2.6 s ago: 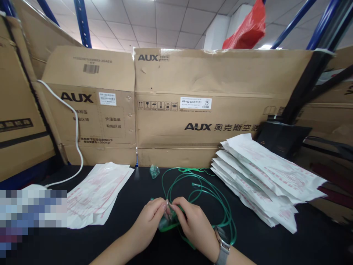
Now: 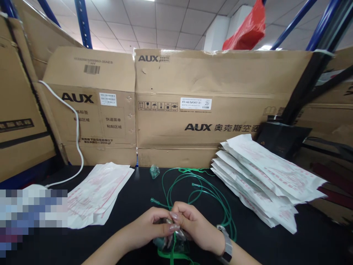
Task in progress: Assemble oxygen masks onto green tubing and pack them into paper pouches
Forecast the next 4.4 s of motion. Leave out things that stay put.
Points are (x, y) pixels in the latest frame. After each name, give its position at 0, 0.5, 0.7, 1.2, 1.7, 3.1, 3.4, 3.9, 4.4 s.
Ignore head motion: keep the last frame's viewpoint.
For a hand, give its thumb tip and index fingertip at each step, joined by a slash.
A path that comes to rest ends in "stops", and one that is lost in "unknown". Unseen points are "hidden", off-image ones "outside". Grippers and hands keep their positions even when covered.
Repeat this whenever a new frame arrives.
clear oxygen mask with green strap: (170, 236) (172, 234) (172, 234) (170, 237) (168, 222) (150, 194) stops
coiled green tubing: (201, 204) (201, 204) (201, 204) (201, 204) (201, 204) (204, 194) (209, 195) (200, 196) (193, 209)
left hand: (178, 227)/(180, 232) (179, 236)/(180, 235) (180, 236)/(182, 234) (180, 237)/(183, 237) (174, 211)/(169, 219) (147, 182)/(147, 180) stops
right hand: (172, 212)/(177, 222) (173, 210)/(177, 220) (172, 211)/(176, 220) (170, 217)/(177, 226) (177, 190)/(182, 204) (193, 201)/(186, 193) (190, 189)/(188, 192) (183, 188)/(181, 190) (218, 190)/(215, 191)

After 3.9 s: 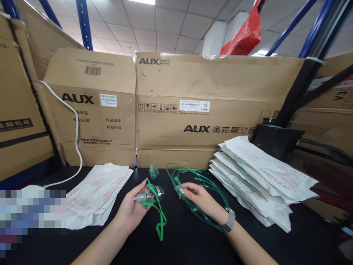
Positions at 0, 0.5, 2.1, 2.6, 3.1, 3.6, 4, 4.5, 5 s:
coiled green tubing: (199, 196) (192, 210) hidden (205, 159) (223, 128) (206, 162) (195, 199) (190, 180) (205, 134)
coiled green tubing: hidden hidden hidden (182, 194) (170, 209) stops
right hand: (182, 188)/(180, 191) (216, 191)/(213, 192) unknown

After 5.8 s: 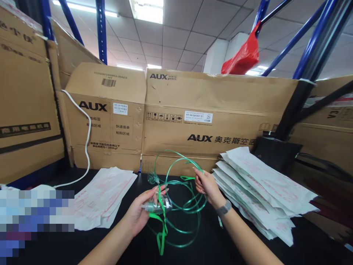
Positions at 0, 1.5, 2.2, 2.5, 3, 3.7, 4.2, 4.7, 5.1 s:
clear oxygen mask with green strap: (158, 204) (156, 200) (148, 194) (161, 212) (167, 219) (151, 198) (163, 223) (143, 195) (152, 198)
coiled green tubing: (181, 182) (175, 186) (171, 212) (178, 216) (178, 212) (179, 215) (181, 217) (176, 216) (174, 213)
left hand: (157, 188)/(164, 189) (152, 184)/(155, 183) (145, 184)/(144, 186) (162, 196)/(164, 196) (170, 206)/(168, 214) (146, 184)/(149, 184) (170, 205)/(167, 218) (142, 180)/(146, 181) (150, 184)/(153, 184)
right hand: (193, 166)/(199, 177) (187, 158)/(186, 163) (187, 194)/(182, 189) (182, 194)/(182, 203) (179, 198)/(185, 214) (201, 179)/(200, 185) (187, 189)/(178, 191) (196, 183)/(201, 194) (199, 181)/(196, 182)

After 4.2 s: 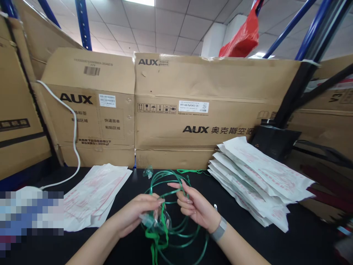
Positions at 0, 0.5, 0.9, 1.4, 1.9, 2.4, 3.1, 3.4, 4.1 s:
clear oxygen mask with green strap: (156, 220) (135, 191) (145, 194) (149, 194) (149, 193) (152, 199) (138, 186) (137, 179) (139, 183)
coiled green tubing: (175, 212) (170, 211) (168, 208) (170, 209) (172, 206) (172, 209) (168, 203) stops
left hand: (163, 201)/(160, 214) (134, 176)/(137, 177) (142, 180)/(146, 179) (146, 182)/(149, 179) (146, 182)/(150, 179) (147, 186)/(149, 184) (131, 176)/(134, 170) (129, 173)/(132, 167) (132, 175)/(135, 171)
right hand: (182, 183)/(172, 185) (191, 176)/(197, 187) (195, 173)/(191, 175) (194, 173)/(194, 173) (208, 167)/(203, 168) (183, 183)/(183, 183) (186, 180)/(182, 175) (192, 178)/(187, 164) (194, 177)/(193, 177)

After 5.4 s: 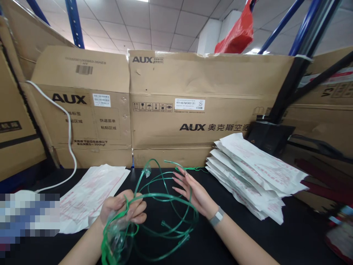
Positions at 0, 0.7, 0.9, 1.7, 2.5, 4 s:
clear oxygen mask with green strap: (119, 237) (145, 193) (143, 190) (128, 246) (142, 188) (151, 188)
coiled green tubing: (164, 210) (167, 207) (168, 205) (168, 208) (165, 202) (161, 209)
left hand: (129, 196)/(117, 209) (143, 181)/(143, 184) (139, 179)/(142, 176) (136, 228)/(139, 235) (141, 177)/(140, 186) (148, 182)/(152, 182)
right hand: (187, 173)/(180, 166) (187, 177)/(178, 171) (172, 191)/(173, 193) (176, 184)/(181, 185) (205, 163)/(202, 167) (188, 179)/(179, 169)

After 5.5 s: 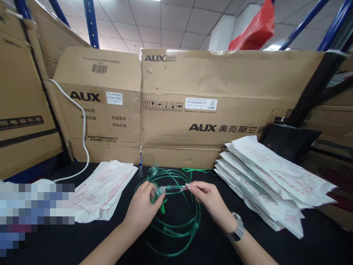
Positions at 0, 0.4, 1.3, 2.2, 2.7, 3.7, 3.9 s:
clear oxygen mask with green strap: (158, 193) (156, 193) (158, 199) (161, 208) (161, 202) (142, 179) (131, 174)
coiled green tubing: (170, 210) (170, 210) (166, 210) (165, 209) (164, 207) (165, 202) (163, 202)
left hand: (162, 192)/(155, 199) (159, 192)/(154, 198) (158, 200)/(158, 203) (163, 207)/(163, 210) (162, 203)/(162, 207) (143, 170)/(143, 169) (127, 164)/(128, 166)
right hand: (187, 185)/(183, 189) (184, 187)/(180, 190) (178, 200)/(172, 200) (182, 207)/(174, 212) (179, 204)/(173, 210) (185, 190)/(180, 191) (193, 182)/(189, 182)

